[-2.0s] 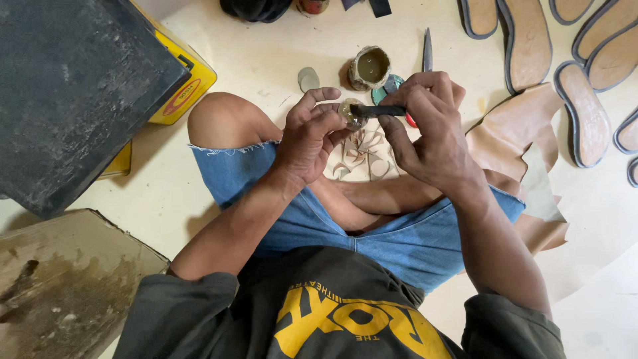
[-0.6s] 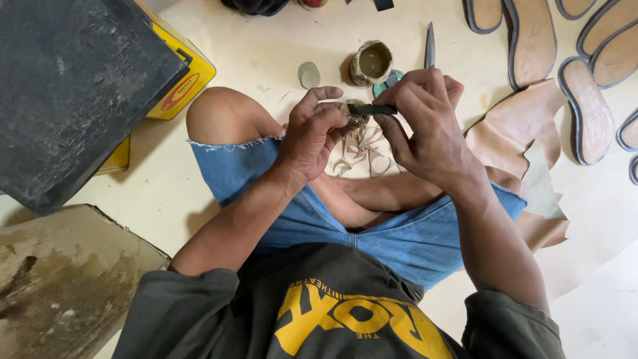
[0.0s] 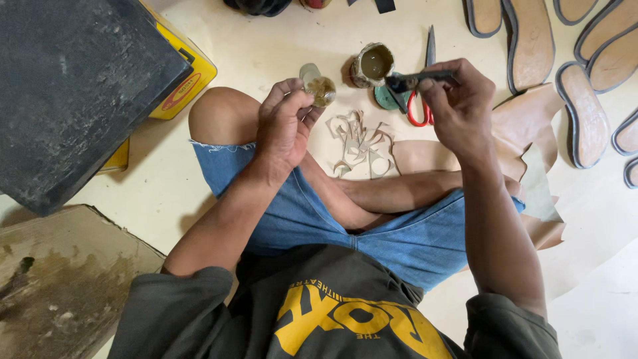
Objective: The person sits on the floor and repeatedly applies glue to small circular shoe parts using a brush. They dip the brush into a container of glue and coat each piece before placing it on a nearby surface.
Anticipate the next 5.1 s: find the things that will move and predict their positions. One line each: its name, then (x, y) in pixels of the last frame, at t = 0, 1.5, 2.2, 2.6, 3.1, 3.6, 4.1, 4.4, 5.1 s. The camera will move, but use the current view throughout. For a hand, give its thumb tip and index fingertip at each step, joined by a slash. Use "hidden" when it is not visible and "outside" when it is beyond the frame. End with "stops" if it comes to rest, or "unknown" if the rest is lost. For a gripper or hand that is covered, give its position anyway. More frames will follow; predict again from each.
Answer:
black glue brush: (421, 78) (380, 132) (383, 137) (415, 98) (412, 103) (390, 116) (405, 121) (385, 120) (384, 108)
small round leather disc: (321, 92) (342, 105) (348, 103) (352, 109) (354, 114) (353, 116) (342, 108) (345, 108) (356, 106)
left hand: (313, 97)/(304, 84) (331, 111)/(325, 93) (336, 109)/(325, 90) (339, 117)/(326, 97) (338, 123)/(324, 102) (338, 127)/(325, 108) (330, 116)/(315, 98) (333, 115)/(318, 95) (345, 113)/(332, 94)
right hand: (414, 84)/(413, 81) (380, 129)/(379, 126) (384, 135)/(384, 134) (416, 101)/(413, 96) (413, 98)/(414, 91) (402, 107)/(404, 98) (402, 124)/(403, 119) (390, 124)/(386, 119) (390, 112)/(391, 106)

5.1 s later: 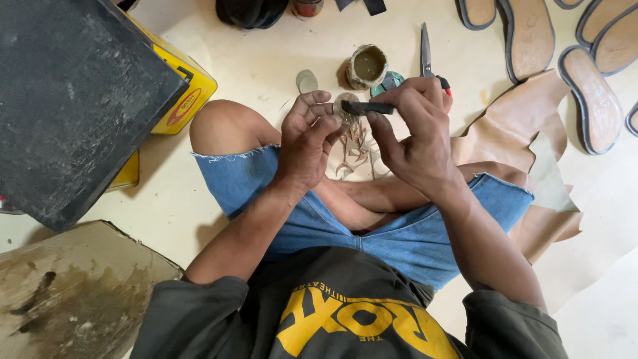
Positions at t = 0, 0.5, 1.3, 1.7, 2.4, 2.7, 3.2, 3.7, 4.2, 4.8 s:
black glue brush: (369, 108) (357, 131) (363, 115) (356, 122) (351, 127) (364, 136) (358, 138) (353, 137) (403, 110) (428, 148)
small round leather disc: (346, 108) (342, 124) (342, 115) (336, 115) (338, 122) (332, 114) (330, 110) (339, 109) (341, 117) (50, 30)
left hand: (335, 116)/(322, 98) (332, 117)/(330, 104) (330, 118)/(321, 97) (331, 123)/(326, 103) (329, 117)/(329, 101) (324, 116)/(317, 103) (323, 113)/(312, 102) (331, 112)/(318, 104) (332, 123)/(315, 105) (50, 26)/(9, 6)
right hand: (375, 110)/(376, 105) (362, 134)/(356, 130) (369, 116)/(370, 114) (358, 127)/(359, 127) (359, 126)/(355, 126) (372, 137)/(370, 137) (364, 138)/(362, 141) (357, 146)/(358, 141) (405, 115)/(404, 108) (431, 149)/(432, 147)

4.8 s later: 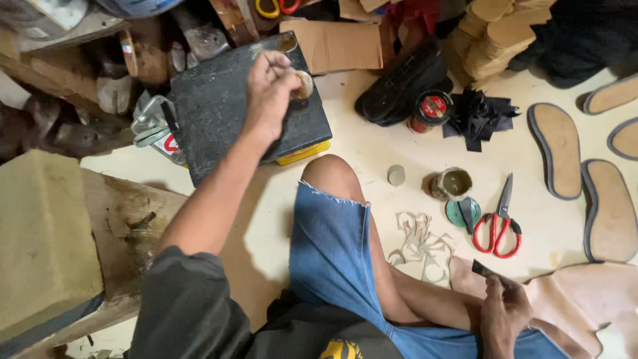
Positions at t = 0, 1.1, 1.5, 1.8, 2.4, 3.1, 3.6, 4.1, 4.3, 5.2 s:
black glue brush: (490, 273) (480, 270) (480, 270) (480, 270) (502, 248) (487, 221) (506, 232) (501, 239) (508, 238) (462, 184)
small round leather disc: (301, 85) (266, 48) (268, 51) stops
small round leather disc: (396, 175) (396, 175) (396, 175) (396, 175) (396, 175) (396, 175) (396, 175) (410, 177) (424, 181) (398, 228)
left hand: (298, 82)/(290, 68) (269, 45)/(269, 41) (256, 45)/(272, 32) (248, 56)/(262, 27) (340, 126)/(333, 101) (468, 252)/(444, 223) (403, 183)/(405, 149) (410, 179)/(406, 148) (423, 185)/(425, 163) (399, 225)/(400, 226)
right hand: (494, 275)/(494, 274) (482, 273)/(483, 274) (482, 274)/(483, 274) (482, 274)/(483, 278) (502, 257)/(506, 254) (502, 233)/(501, 223) (516, 245)/(517, 243) (506, 248)/(507, 245) (511, 246)/(511, 241) (465, 186)/(465, 182)

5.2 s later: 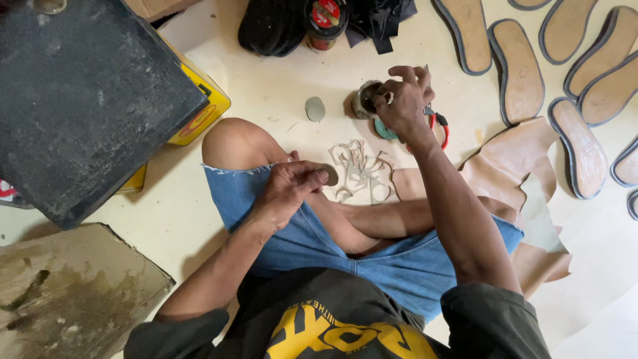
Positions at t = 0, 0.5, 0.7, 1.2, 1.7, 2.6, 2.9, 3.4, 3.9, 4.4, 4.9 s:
black glue brush: (380, 97) (394, 94) (395, 116) (393, 128) (371, 144) (352, 149) (376, 147) (382, 144) (361, 147) (385, 144) (380, 143)
small round leather disc: (327, 175) (319, 172) (319, 165) (328, 150) (342, 146) (342, 147) (335, 147) (334, 145) (342, 141) (339, 133) (339, 129)
left hand: (325, 174)/(327, 174) (320, 168)/(314, 178) (320, 164)/(317, 169) (328, 149)/(326, 148) (340, 146)/(342, 143) (339, 149)/(345, 140) (329, 153)/(335, 147) (328, 150)/(335, 140) (336, 147)/(342, 137) (333, 146)/(335, 140) (334, 142)/(334, 138)
right hand: (383, 97)/(382, 93) (393, 104)/(394, 98) (390, 114)/(393, 113) (400, 132)/(397, 125) (380, 148)/(379, 147) (362, 151)/(361, 148) (378, 152)/(376, 149) (383, 150)/(380, 143) (371, 151)/(369, 142) (386, 150)/(385, 140) (382, 148)/(380, 141)

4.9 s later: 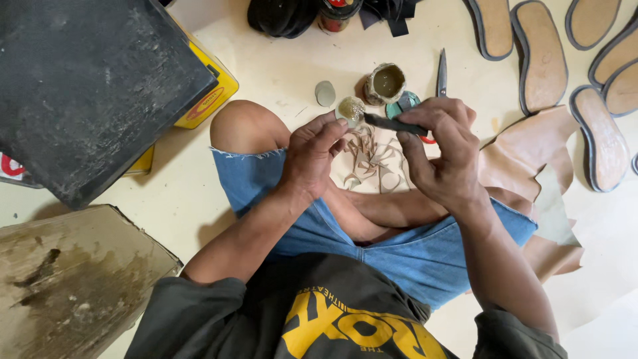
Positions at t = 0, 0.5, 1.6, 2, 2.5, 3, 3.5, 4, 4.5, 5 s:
black glue brush: (395, 125) (367, 127) (389, 129) (386, 140) (393, 137) (394, 128) (372, 134) (398, 128) (381, 129) (380, 126)
small round leather disc: (350, 112) (353, 120) (337, 123) (341, 123) (345, 117) (352, 117) (358, 130) (351, 125) (358, 126) (358, 128)
left hand: (345, 124)/(345, 121) (347, 130)/(347, 126) (333, 127)/(331, 112) (337, 129)/(339, 113) (341, 125)/(343, 109) (347, 125)/(347, 108) (347, 128)/(347, 117) (343, 126)/(339, 115) (351, 129)/(351, 111) (352, 133)/(350, 107)
right hand: (397, 130)/(396, 122) (381, 134)/(376, 133) (392, 132)/(395, 134) (389, 142)/(387, 136) (395, 138)/(394, 133) (396, 133)/(398, 124) (378, 133)/(375, 134) (398, 135)/(398, 126) (388, 132)/(386, 127) (388, 128)/(386, 122)

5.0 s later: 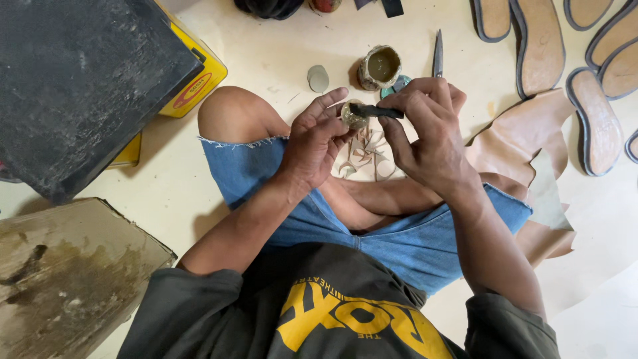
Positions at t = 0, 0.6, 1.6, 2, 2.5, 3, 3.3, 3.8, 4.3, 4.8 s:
black glue brush: (377, 111) (372, 121) (381, 133) (374, 130) (392, 78) (410, 73) (395, 101) (381, 127) (373, 129) (376, 121)
small round leather disc: (353, 114) (354, 120) (345, 111) (340, 109) (313, 111) (321, 113) (324, 112) (329, 113) (333, 107) (339, 108)
left hand: (346, 119)/(344, 91) (338, 119)/(342, 100) (340, 115)/(331, 87) (332, 114)/(321, 83) (311, 115)/(309, 92) (318, 115)/(316, 97) (324, 116)/(319, 97) (328, 116)/(328, 98) (331, 113)/(330, 95) (336, 113)/(333, 94)
right hand: (385, 112)/(383, 106) (378, 123)/(374, 118) (388, 132)/(389, 124) (383, 123)/(379, 119) (394, 83)/(391, 76) (411, 82)/(409, 70) (397, 106)/(398, 95) (384, 127)/(383, 116) (377, 129)/(374, 124) (382, 130)/(384, 122)

